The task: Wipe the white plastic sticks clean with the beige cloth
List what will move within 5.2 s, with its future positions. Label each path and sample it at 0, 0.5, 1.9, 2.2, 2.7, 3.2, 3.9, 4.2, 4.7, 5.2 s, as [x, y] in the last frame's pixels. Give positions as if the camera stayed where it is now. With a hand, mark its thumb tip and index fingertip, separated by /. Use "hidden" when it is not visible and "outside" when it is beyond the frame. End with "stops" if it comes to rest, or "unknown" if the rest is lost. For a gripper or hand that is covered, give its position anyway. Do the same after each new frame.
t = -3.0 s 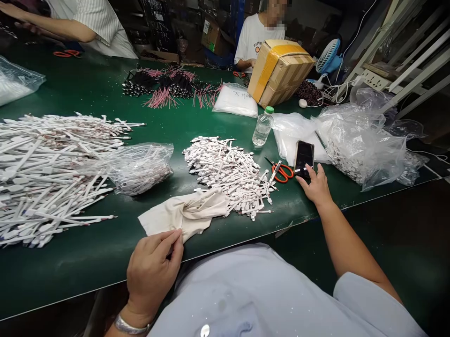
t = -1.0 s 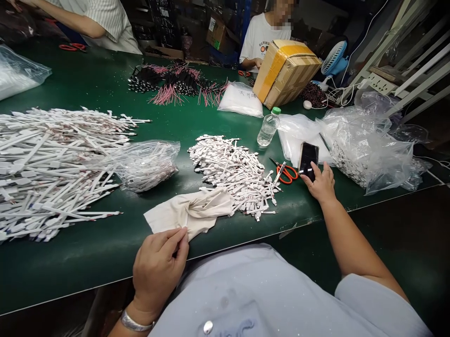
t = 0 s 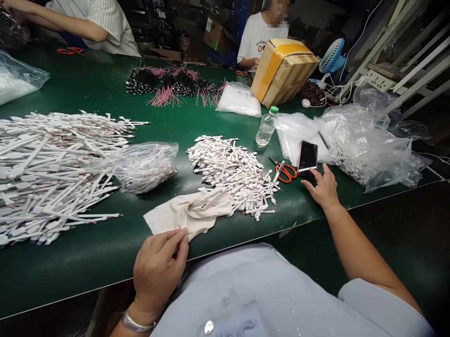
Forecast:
right hand: [303, 180]/[310, 170] [303, 179]/[309, 169] [304, 175]/[318, 165] [304, 174]/[318, 166] [304, 176]/[315, 170] [303, 176]/[317, 168] [303, 177]/[318, 168] [303, 177]/[317, 168] [303, 176]/[317, 167] [302, 178]/[325, 163]

